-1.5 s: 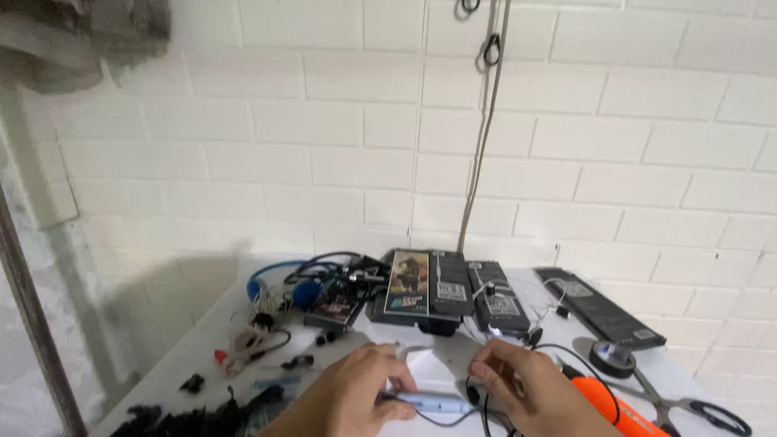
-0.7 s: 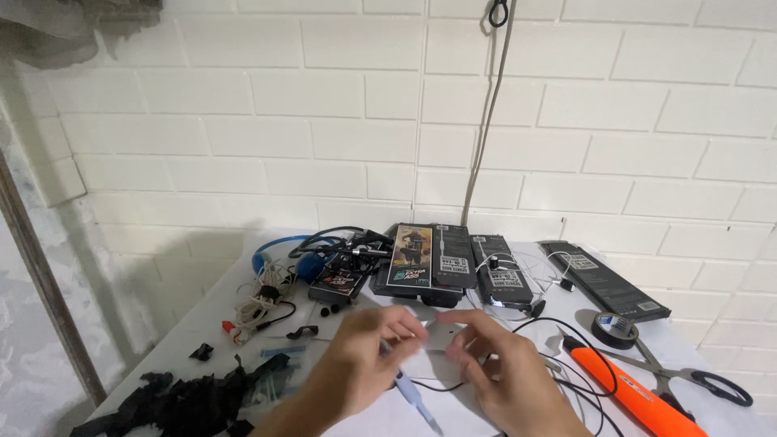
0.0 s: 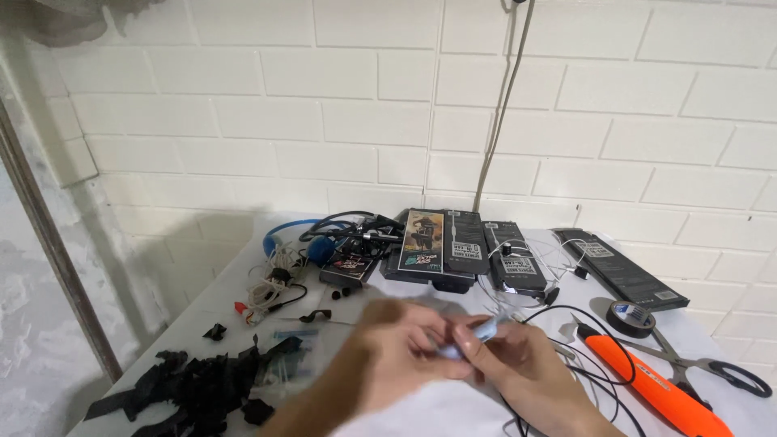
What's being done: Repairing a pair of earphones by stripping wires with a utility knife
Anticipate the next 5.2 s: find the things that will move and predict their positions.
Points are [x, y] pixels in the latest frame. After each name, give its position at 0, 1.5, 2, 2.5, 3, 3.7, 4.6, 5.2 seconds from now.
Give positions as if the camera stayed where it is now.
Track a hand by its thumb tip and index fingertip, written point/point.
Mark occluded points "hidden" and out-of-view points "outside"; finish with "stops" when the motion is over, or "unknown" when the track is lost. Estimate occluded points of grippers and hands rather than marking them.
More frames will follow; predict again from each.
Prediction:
light blue utility knife: [469, 339] [487, 338] [476, 337] [482, 342] [480, 336] [485, 327] [486, 341] [479, 330]
black wired earphones: [510, 407] [496, 396] [495, 405] [497, 409] stops
left hand: [467, 379]/[462, 353] [431, 322]/[437, 305] [431, 323]/[433, 306] [435, 325]/[435, 303] [440, 327]/[438, 300] [435, 329]/[435, 315] [437, 332]/[436, 307] [435, 333]/[434, 304]
right hand: [459, 339]/[445, 342] [469, 337]/[452, 322] [469, 339]/[454, 327] [470, 340]/[454, 335] [471, 336]/[456, 331] [476, 330]/[467, 318] [466, 338]/[451, 326] [471, 331]/[460, 321]

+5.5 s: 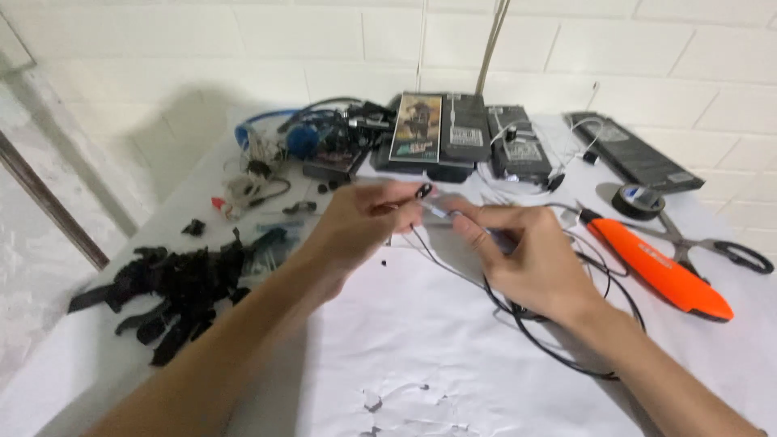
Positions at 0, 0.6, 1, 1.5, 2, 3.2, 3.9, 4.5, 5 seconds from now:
light blue utility knife: [471, 226] [484, 203] [486, 192] [480, 205] [475, 203] [473, 211] [465, 208] stops
black wired earphones: [492, 294] [485, 277] stops
left hand: [420, 212]/[428, 199] [427, 201]/[433, 182] [421, 188]/[424, 170] [428, 194]/[440, 177] [421, 192]/[428, 173] [424, 199]/[433, 191] [426, 188]/[435, 191] [431, 197]/[432, 194] [428, 196]/[433, 192]
right hand: [455, 224]/[440, 209] [466, 201]/[457, 189] [479, 191]/[468, 193] [468, 207]/[460, 192] [469, 203]/[458, 193] [465, 212]/[449, 205] [463, 199]/[485, 253] [464, 206]/[448, 212] [464, 209]/[448, 213]

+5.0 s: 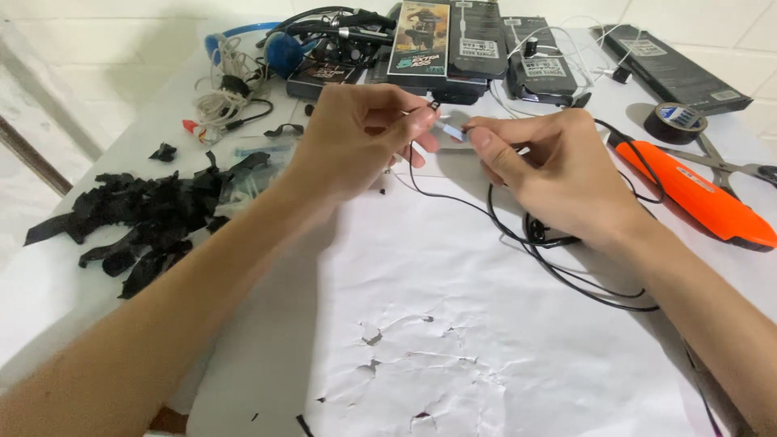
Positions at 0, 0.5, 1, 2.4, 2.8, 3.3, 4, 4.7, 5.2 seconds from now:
light blue utility knife: [474, 138] [473, 135] [474, 132] [508, 154] [522, 137] [511, 151] [533, 129] [542, 126] [510, 141]
black wired earphones: [495, 218] [492, 223] [494, 209] [498, 205] [525, 221] [529, 221] [528, 219] [528, 218] [533, 239]
left hand: [430, 124]/[435, 121] [410, 91]/[422, 88] [433, 127]/[442, 107] [462, 127]/[468, 135] [463, 117]/[466, 133] [474, 129]/[481, 136] [471, 119]/[472, 141] [474, 117]/[480, 129] [452, 135]/[451, 180]
right hand: [471, 138]/[453, 146] [480, 129]/[479, 173] [478, 136]/[470, 152] [488, 112]/[466, 159] [506, 100]/[479, 103] [490, 113]/[474, 158] [515, 88]/[492, 112] [528, 73]/[491, 79] [497, 135]/[457, 147]

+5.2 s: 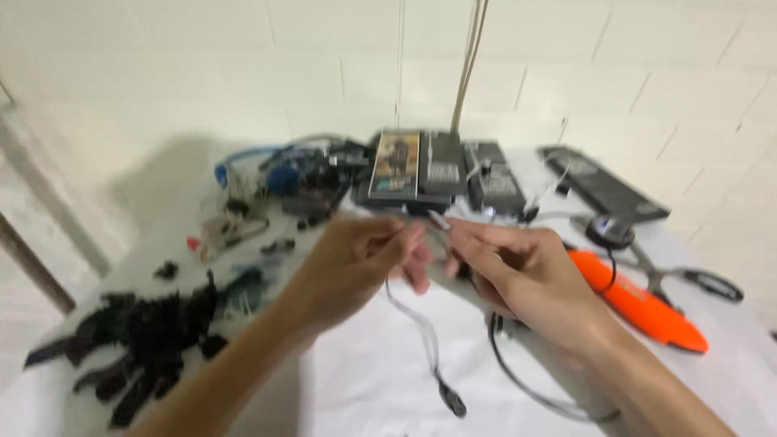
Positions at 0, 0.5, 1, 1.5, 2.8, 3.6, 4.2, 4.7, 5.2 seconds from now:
light blue utility knife: [467, 243] [499, 231] [508, 209] [482, 220] [581, 171] [674, 150] [632, 272] [727, 139] [638, 168]
black wired earphones: [494, 328] [499, 287] [499, 283] [491, 286] [486, 259] [495, 224] [475, 226] [465, 246] [456, 247]
left hand: [420, 239]/[423, 274] [383, 183]/[404, 213] [382, 165]/[378, 171] [458, 232]/[463, 248] [383, 190]/[388, 198] [369, 179]/[380, 183] [344, 160]/[352, 168] [302, 139]/[312, 141] [358, 154]/[368, 162]
right hand: [456, 239]/[425, 246] [464, 247]/[465, 250] [475, 217]/[461, 223] [463, 237]/[449, 205] [551, 166]/[521, 193] [642, 97]/[634, 87] [638, 287]/[572, 292] [714, 193]/[670, 139] unknown

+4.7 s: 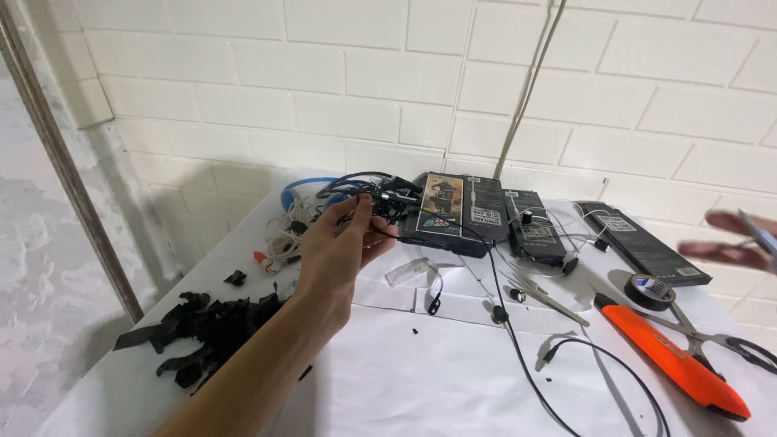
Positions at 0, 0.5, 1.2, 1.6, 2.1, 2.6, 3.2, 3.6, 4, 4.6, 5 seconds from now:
light blue utility knife: [762, 237] [673, 257] [509, 294] [492, 290] [504, 303] [524, 301] [522, 311] [517, 325] [535, 307] [547, 297] [524, 322]
black wired earphones: [499, 311] [499, 317] [500, 347] [507, 347] [509, 349] [503, 352] [504, 365] [507, 383] [505, 383] [503, 389] [505, 393]
left hand: [367, 202]/[373, 203] [418, 222]/[423, 228] [476, 281]/[477, 298] [475, 303]/[480, 283] [468, 306]/[487, 294] [483, 290]/[487, 294] [484, 297]/[489, 309] [484, 302]/[482, 319] [485, 309]/[484, 322] [489, 307]/[485, 322] [492, 309]/[483, 329]

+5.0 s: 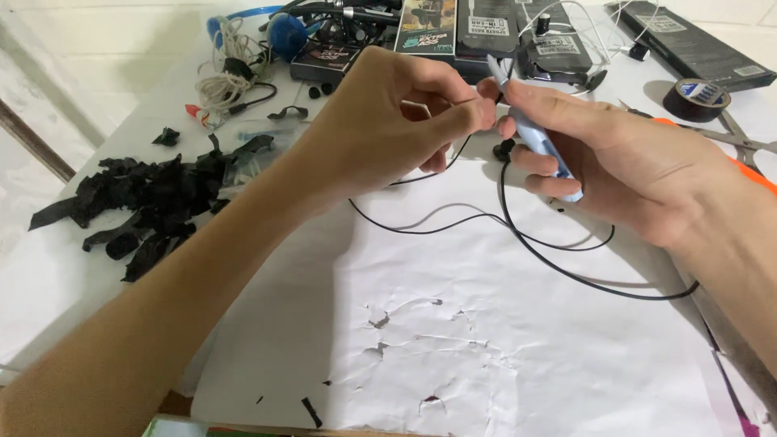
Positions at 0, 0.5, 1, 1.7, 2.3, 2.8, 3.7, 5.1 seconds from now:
light blue utility knife: [534, 134] [545, 120] [561, 107] [582, 98] [584, 95] [548, 118] [553, 114] [581, 106]
black wired earphones: [506, 218] [508, 221] [517, 224] [494, 216] [525, 218] [525, 207] [494, 226] [474, 227]
left hand: [491, 111]/[479, 143] [489, 93]/[487, 118] [481, 100]/[481, 131] [489, 115]/[480, 148] [490, 125]/[484, 156] [501, 90]/[455, 85] [511, 120]/[494, 155] [483, 126]/[472, 166]
right hand: [510, 89]/[489, 108] [520, 74]/[516, 92] [547, 45]/[523, 72] [565, 38]/[538, 59] [565, 34]/[535, 59] [530, 61]/[523, 114] [541, 53]/[505, 80] [568, 30]/[544, 61]

